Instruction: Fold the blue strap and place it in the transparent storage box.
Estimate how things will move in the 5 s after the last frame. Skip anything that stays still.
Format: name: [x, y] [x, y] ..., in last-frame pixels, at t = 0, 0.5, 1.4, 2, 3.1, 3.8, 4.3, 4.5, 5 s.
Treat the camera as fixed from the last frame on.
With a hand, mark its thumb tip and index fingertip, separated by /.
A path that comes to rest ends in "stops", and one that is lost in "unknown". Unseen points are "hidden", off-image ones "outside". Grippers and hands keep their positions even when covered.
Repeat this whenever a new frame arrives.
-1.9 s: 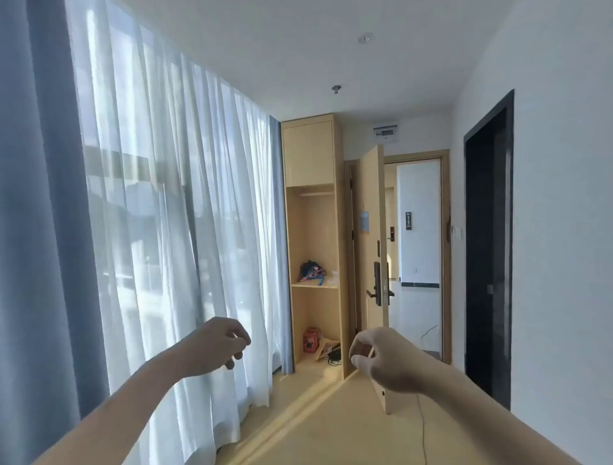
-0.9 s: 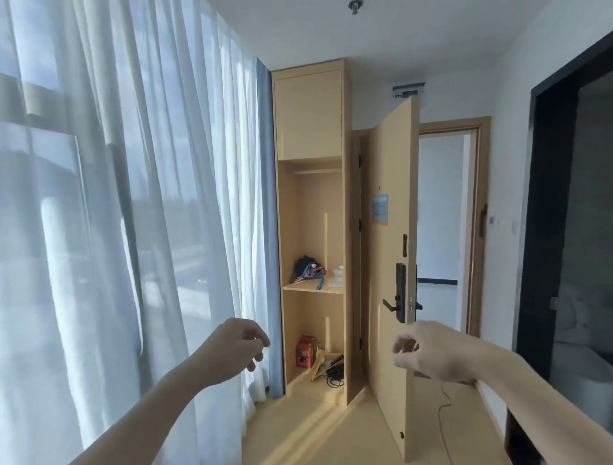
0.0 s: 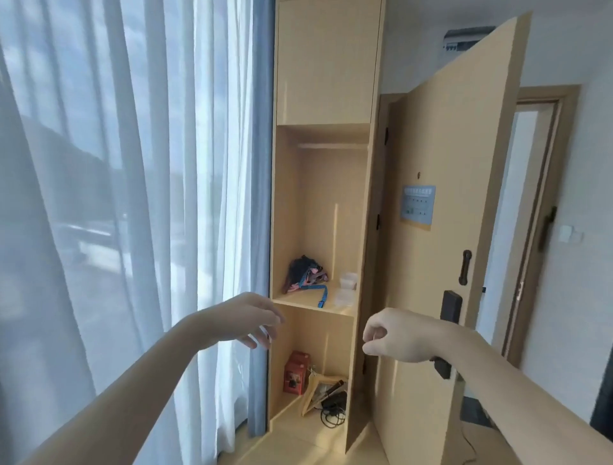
blue striped strap: [318, 287] [318, 287] [318, 287] [318, 287] [309, 284] [305, 255] [315, 238] [317, 233] [312, 232]
left hand: [272, 320]/[282, 325] [286, 286]/[291, 291] [284, 265]/[289, 267] [290, 268]/[293, 270] [302, 280]/[301, 280] [311, 242]/[311, 241] [312, 237]/[312, 234] [309, 235]/[309, 236] [315, 223]/[317, 220]
right hand: [360, 343]/[363, 341] [332, 313]/[336, 313] [313, 285]/[312, 286] [321, 271]/[318, 271] [326, 270]/[323, 270] [321, 264]/[320, 258] [328, 235]/[324, 236] [329, 226]/[329, 229] [321, 242]/[321, 243]

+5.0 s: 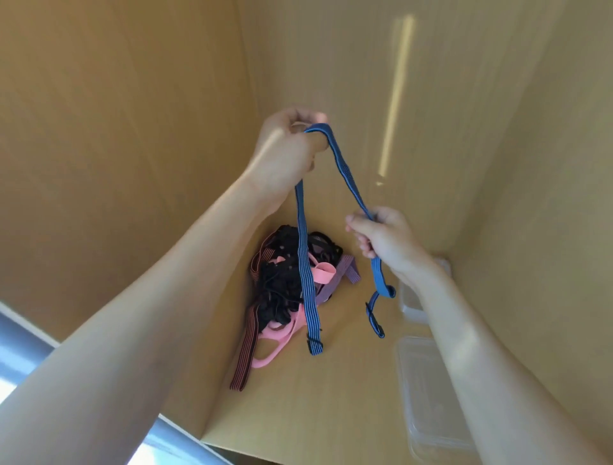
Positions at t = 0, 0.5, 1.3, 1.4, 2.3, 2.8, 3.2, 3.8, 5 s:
blue striped strap: [306, 182] [312, 178] [345, 203] [351, 226] [334, 306] [353, 351] [370, 370] [380, 426] [380, 426]
purple striped strap: [339, 273] [339, 273] [339, 273] [339, 273] [339, 273] [339, 273] [339, 273] [352, 273] [413, 185]
left hand: [319, 144]/[324, 128] [324, 102]/[343, 75] [317, 133]/[337, 94] [295, 160]/[309, 128] [340, 351]/[338, 313] [331, 379]/[329, 370] [355, 401]/[351, 362] [316, 354]/[325, 342] [339, 271]/[348, 252]
right hand: [346, 219]/[350, 231] [330, 289]/[328, 300] [325, 251]/[340, 273] [341, 254]/[356, 272] [336, 290]/[328, 278] [379, 348]/[372, 332] [375, 314]/[365, 309] [324, 293]/[330, 288] [428, 178]/[424, 170]

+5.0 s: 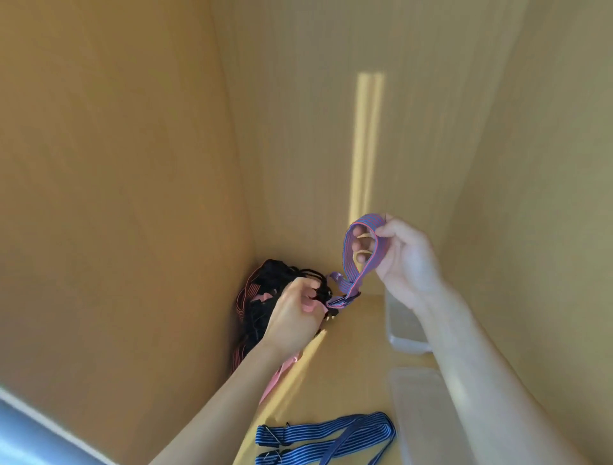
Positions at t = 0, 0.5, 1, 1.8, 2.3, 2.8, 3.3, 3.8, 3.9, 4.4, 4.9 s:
purple striped strap: [362, 240] [397, 207] [386, 169] [354, 225] [342, 246] [374, 316] [351, 327] [322, 367] [321, 385] [328, 438] [322, 439]
left hand: [313, 307]/[319, 290] [360, 272]/[339, 268] [323, 196]/[331, 213] [314, 145]/[339, 141] [262, 220]/[275, 206] [354, 301]/[361, 285] [363, 343]/[357, 316] [318, 388]/[323, 380] [311, 404]/[318, 396] [293, 433]/[311, 429] [264, 396]/[271, 395]
right hand: [371, 235]/[367, 230] [424, 225]/[407, 225] [426, 253]/[415, 254] [358, 280]/[362, 285] [380, 284]/[372, 281] [370, 277]/[362, 276] [360, 280]/[351, 274] [362, 327]/[378, 324] [365, 356]/[380, 344] [371, 419]/[372, 420] [354, 375]/[360, 374]

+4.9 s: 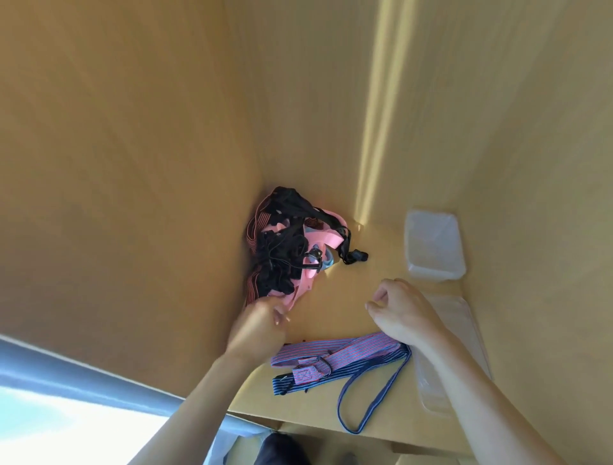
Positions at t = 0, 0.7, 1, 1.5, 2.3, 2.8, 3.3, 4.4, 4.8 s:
red striped strap: [252, 288] [246, 297] [248, 294] [259, 171] [347, 80] [368, 98] [350, 151] [324, 218] [348, 288]
left hand: [278, 319]/[285, 318] [268, 321]/[253, 312] [260, 285]/[248, 295] [238, 158]/[234, 162] [305, 10]/[283, 50] [303, 156]/[300, 183] [337, 213]/[325, 169] [357, 255]/[350, 238] [323, 308]/[329, 305]
right hand: [367, 301]/[373, 300] [326, 308]/[330, 311] [324, 300]/[326, 304] [329, 261]/[325, 268] [315, 161]/[315, 168] [369, 139]/[375, 121] [354, 175]/[350, 141] [335, 160]/[336, 155] [388, 258]/[375, 244]

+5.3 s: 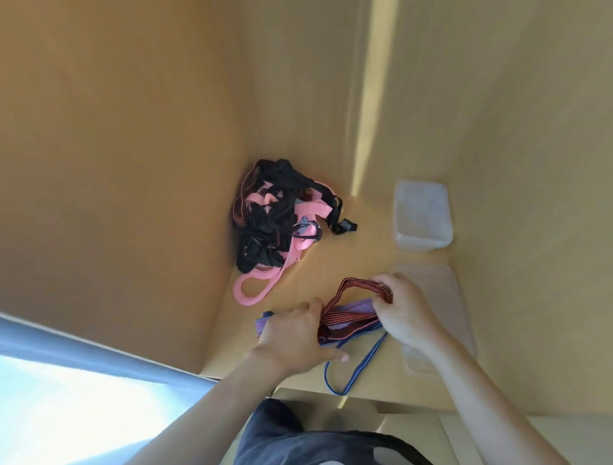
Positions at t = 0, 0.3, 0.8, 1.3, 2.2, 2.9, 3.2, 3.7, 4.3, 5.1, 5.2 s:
blue striped strap: [354, 341] [343, 360] [322, 350] [324, 341] stops
purple striped strap: [350, 312] [353, 310] [329, 315] [312, 314] stops
red striped strap: [345, 314] [336, 322] [329, 326] [323, 327] [328, 320] stops
red striped strap: [240, 201] [240, 201] [240, 201] [240, 201] [247, 171] [281, 79] outside outside [334, 84] [325, 179] [321, 181]
left hand: [347, 355]/[318, 317] [315, 341]/[313, 312] [303, 339]/[310, 315] [305, 284]/[297, 261] [236, 194]/[234, 187] [237, 22]/[240, 13] outside outside outside [340, 225]/[335, 180] [346, 226]/[339, 186]
right hand: [376, 295]/[364, 281] [359, 312]/[349, 275] [342, 336]/[342, 302] [335, 347]/[338, 292] [340, 288]/[344, 257] [350, 224]/[349, 201] [361, 184]/[361, 163] [317, 98]/[337, 76] [347, 143]/[350, 149] [336, 182]/[318, 136] [329, 180]/[312, 136]

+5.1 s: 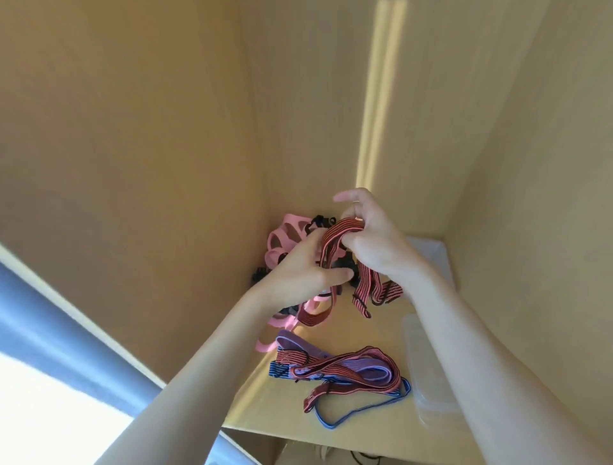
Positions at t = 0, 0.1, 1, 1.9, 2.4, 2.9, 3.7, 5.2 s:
red striped strap: [340, 235] [337, 236] [343, 329] [330, 403] [326, 396] [327, 396] [330, 384] [330, 384]
pink muzzle with black straps: [301, 274] [301, 274] [301, 274] [301, 274] [301, 274] [301, 274] [296, 277] [301, 247]
left hand: [352, 275]/[347, 236] [358, 276]/[351, 240] [319, 352]/[320, 353] [329, 434]/[316, 375] [327, 420]/[313, 375] [330, 438]/[324, 357] [287, 283]/[285, 254] [287, 142]/[295, 126]
right hand: [348, 237]/[334, 200] [342, 236]/[329, 200] [373, 334]/[363, 317] [336, 429]/[333, 373] [328, 428]/[334, 367] [326, 439]/[330, 350] [319, 317]/[318, 312] [299, 195]/[303, 180]

